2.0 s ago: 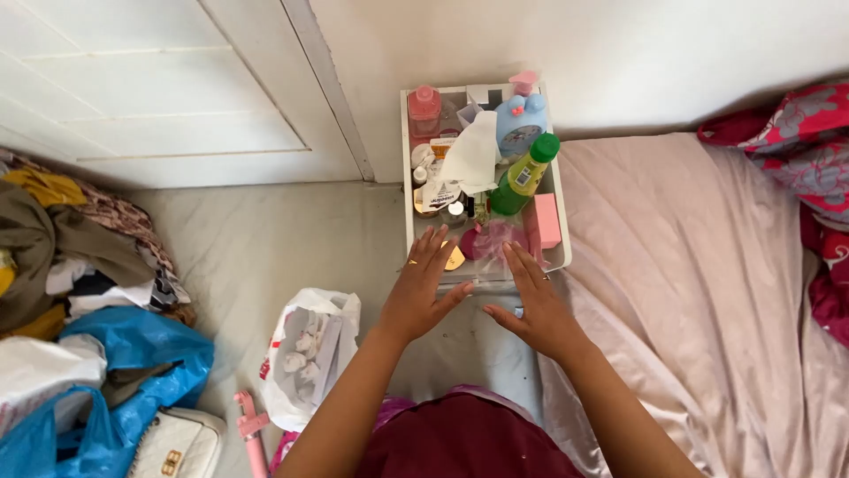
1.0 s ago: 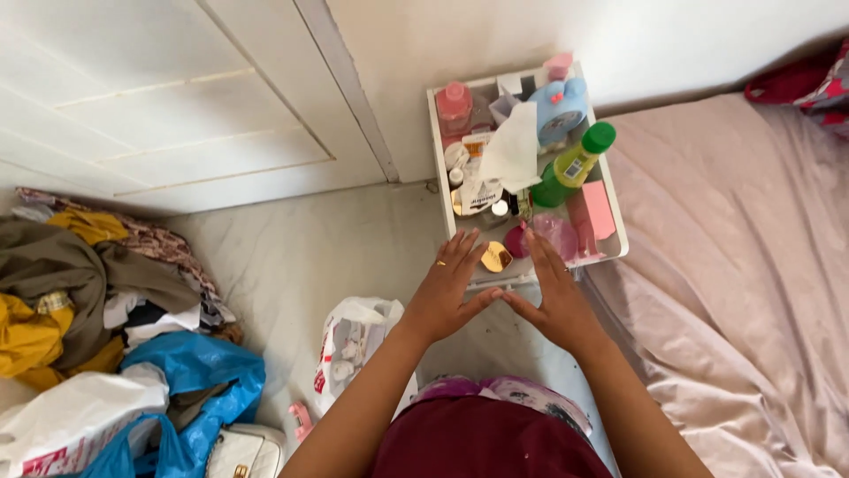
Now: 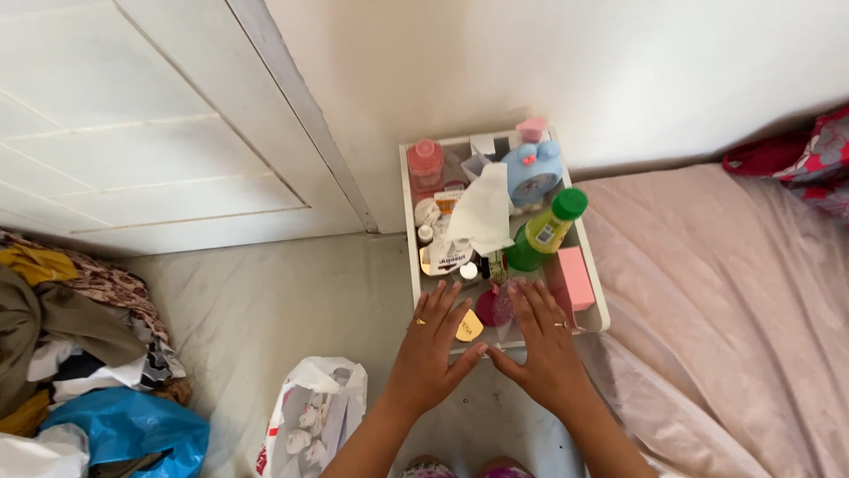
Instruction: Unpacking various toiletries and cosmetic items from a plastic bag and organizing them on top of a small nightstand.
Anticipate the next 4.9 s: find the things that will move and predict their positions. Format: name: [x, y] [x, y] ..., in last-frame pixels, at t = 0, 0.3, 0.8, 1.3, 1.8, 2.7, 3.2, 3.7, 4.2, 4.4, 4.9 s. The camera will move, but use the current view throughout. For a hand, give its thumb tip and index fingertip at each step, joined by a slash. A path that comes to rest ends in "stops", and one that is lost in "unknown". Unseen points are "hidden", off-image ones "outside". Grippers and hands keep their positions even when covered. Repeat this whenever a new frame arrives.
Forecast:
white plastic bag with red print: [313, 418] [313, 418] [313, 418] [313, 418] [336, 426] [457, 429] [462, 458] outside outside outside outside
clear plastic wrapper: [511, 289] [511, 289] [511, 289] [511, 289] [511, 289] [511, 287] [506, 327] [473, 365] hidden hidden hidden
left hand: [484, 347]/[467, 300] [482, 343]/[471, 304] [482, 344]/[473, 310] [360, 387]/[363, 351] [351, 351]/[342, 335] [408, 364]/[411, 337] [446, 405]/[449, 360] [436, 425]/[445, 373] [437, 420]/[444, 372] [442, 415]/[450, 373] [449, 417]/[458, 377]
right hand: [490, 350]/[512, 288] [488, 340]/[507, 289] [500, 328]/[514, 288] [504, 328]/[512, 292] [511, 325]/[512, 288] [526, 314]/[524, 288] [524, 362]/[530, 336] [481, 383]/[477, 380] [464, 400]/[454, 371] [484, 377]/[478, 360] [578, 326]/[594, 322]

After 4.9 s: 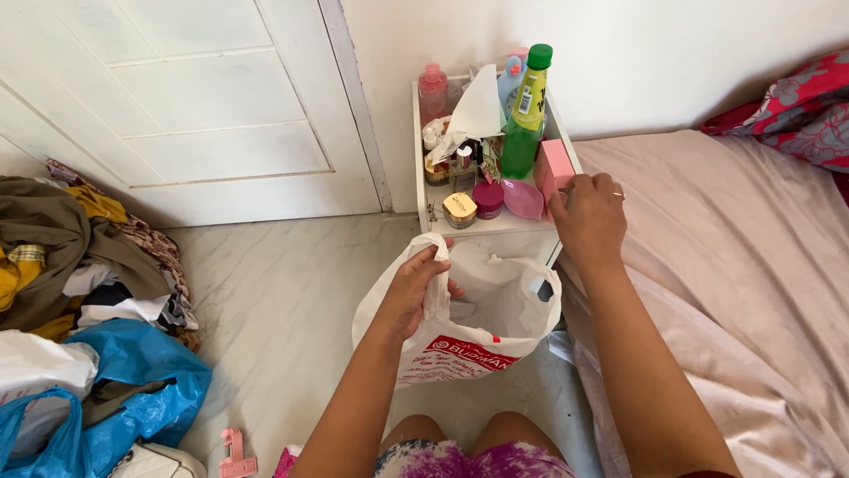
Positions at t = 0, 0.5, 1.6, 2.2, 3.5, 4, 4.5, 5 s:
pink cardboard box: [554, 167] [563, 155] [481, 239] [484, 239] [506, 263] [480, 308] hidden hidden
left hand: [444, 262]/[453, 242] [436, 266]/[444, 249] [477, 243]/[460, 227] [475, 247]/[469, 234] [455, 237]/[467, 242] [439, 241]/[459, 241] [442, 244]/[452, 246] [439, 246]/[448, 251]
right hand: [558, 194]/[571, 188] [565, 181]/[573, 173] [506, 248]/[496, 234] [512, 227]/[506, 212] [540, 255]/[533, 246] [502, 293]/[500, 288] [523, 242]/[520, 240] [493, 157]/[484, 146]

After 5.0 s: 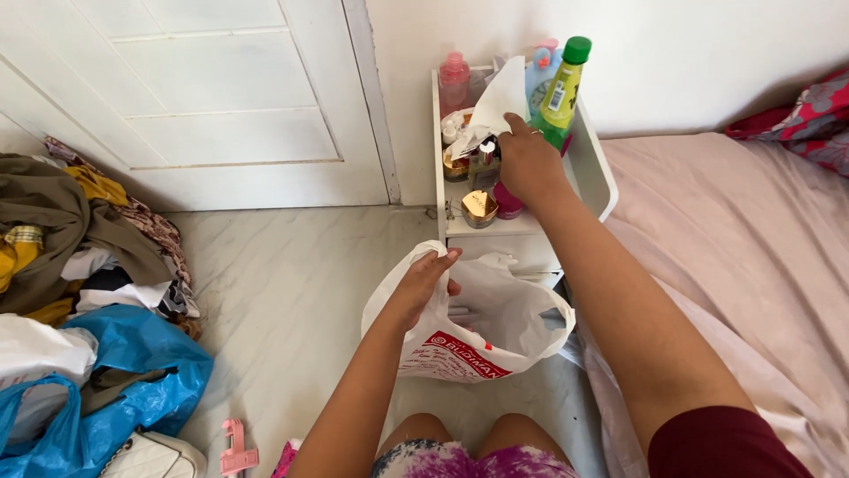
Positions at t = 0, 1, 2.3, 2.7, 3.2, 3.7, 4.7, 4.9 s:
pink cardboard box: hidden [462, 322] [463, 332] [462, 335] [458, 332] [459, 341] [460, 344] [460, 349]
small crumpled tissue scrap: hidden [548, 135] [468, 324] hidden hidden hidden hidden hidden
large white tissue: [499, 100] [499, 100] [499, 100] [499, 100] [466, 119] [515, 80] [469, 273] [462, 295]
left hand: [454, 253]/[461, 257] [443, 250]/[450, 256] [447, 263]/[448, 268] [451, 264]/[453, 268] [449, 261]/[451, 267] [440, 266]/[434, 268] [408, 290]/[409, 269] [412, 287]/[414, 265]
right hand: [514, 158]/[504, 146] [596, 122]/[581, 118] [485, 302]/[486, 298] [508, 189]/[515, 170] [473, 181]/[459, 177] [558, 85]/[557, 42] [503, 269]/[508, 250] [485, 288]/[483, 279]

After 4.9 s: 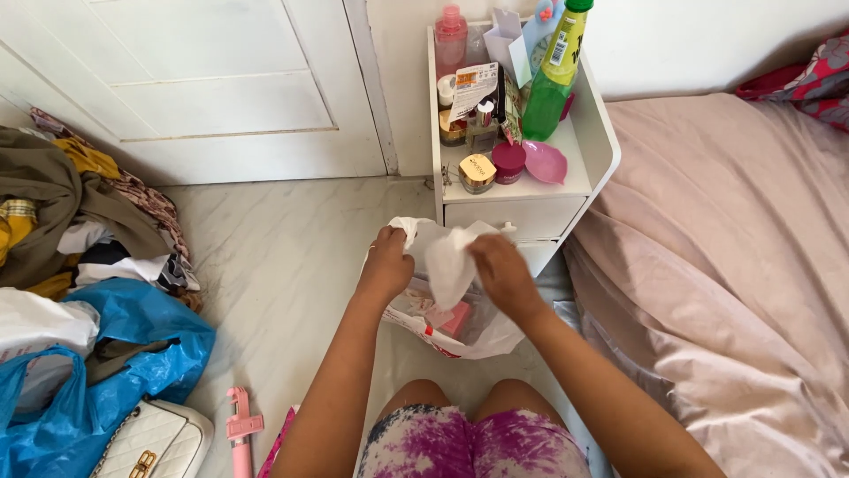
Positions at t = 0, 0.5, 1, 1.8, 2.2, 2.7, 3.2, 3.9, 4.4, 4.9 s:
white plastic bag with red print: [458, 305] [452, 299] [462, 297] [450, 278] [433, 264] [422, 265] [420, 238] [389, 189] [415, 205] [412, 212]
large white tissue: [452, 263] [448, 310] hidden hidden hidden hidden hidden hidden hidden hidden
folded white paper: [507, 42] [507, 42] [507, 42] [482, 51] outside [479, 1] [486, 123] [399, 231] [394, 184] [389, 194]
left hand: [404, 258]/[406, 236] [410, 257]/[409, 234] [421, 244]/[421, 233] [417, 218]/[416, 225] [399, 189]/[403, 198] [400, 187]/[403, 196] [393, 156]/[411, 164] [390, 124]/[412, 133] [391, 137]/[408, 145] [396, 141]/[410, 152]
right hand: [475, 255]/[473, 246] [464, 260]/[456, 251] [510, 134]/[510, 125] [476, 87]/[490, 63] [490, 39]/[496, 11] [495, 39]/outside [514, 162]/[534, 124] [425, 273]/[409, 245] [488, 163]/[487, 155] [491, 131]/[484, 113]

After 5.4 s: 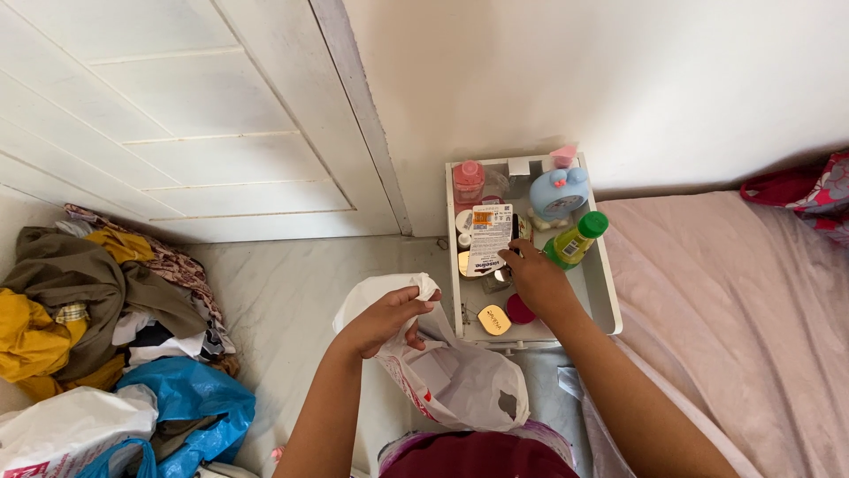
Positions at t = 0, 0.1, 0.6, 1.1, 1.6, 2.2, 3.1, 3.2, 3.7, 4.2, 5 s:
Vaseline lip care package: [490, 236] [490, 236] [490, 233] [494, 225] [497, 201] [511, 203] [497, 241] [492, 256] [492, 276] [519, 239] [513, 253]
left hand: [429, 305]/[439, 299] [430, 305]/[440, 299] [431, 306]/[439, 301] [429, 309]/[438, 303] [423, 279]/[412, 283] [457, 256]/[444, 243] [468, 276]/[465, 282] [466, 274]/[467, 281] [459, 273]/[467, 278] [460, 268]/[462, 273] [466, 276]/[468, 284]
right hand: [512, 270]/[503, 253] [510, 271]/[501, 254] [512, 246]/[502, 234] [527, 202]/[525, 196] [534, 189]/[531, 187] [543, 185]/[541, 177] [528, 200]/[525, 197] [521, 215]/[514, 211] [507, 297]/[485, 279] [518, 242]/[514, 229] [521, 236]/[515, 232]

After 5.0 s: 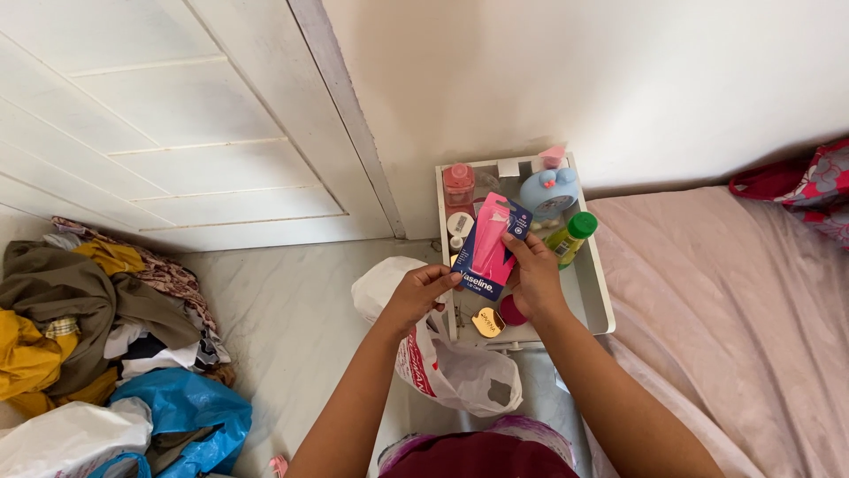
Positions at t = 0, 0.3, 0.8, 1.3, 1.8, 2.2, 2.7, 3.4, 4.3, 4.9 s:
white plastic bag with red print: [444, 356] [443, 355] [430, 370] [442, 391] [443, 377] [460, 382] [462, 385] [459, 383] [461, 392] [465, 390]
Vaseline lip care package: [491, 246] [517, 236] [516, 331] [439, 352] [438, 363] [434, 366] [437, 368] [434, 364] hidden hidden
green bottle with yellow label: [566, 240] [566, 240] [566, 240] [566, 240] [566, 240] [566, 240] [563, 249] [599, 244] [547, 286] [512, 337]
left hand: [457, 275]/[460, 283] [446, 272]/[449, 278] [436, 319]/[450, 300] [433, 334]/[450, 312] [440, 338]/[454, 325] [442, 342]/[452, 336] [451, 344]/[455, 342] [448, 337]/[452, 336] [497, 337]/[477, 287] [459, 332]/[460, 313]
right hand: [510, 234]/[504, 230] [530, 248]/[530, 235] [524, 347]/[537, 328] [440, 366]/[442, 352] [454, 391]/[449, 376] [505, 337]/[503, 328] [557, 257]/[587, 221] [657, 203]/[660, 202] [593, 226]/[609, 194] [558, 309]/[557, 286]

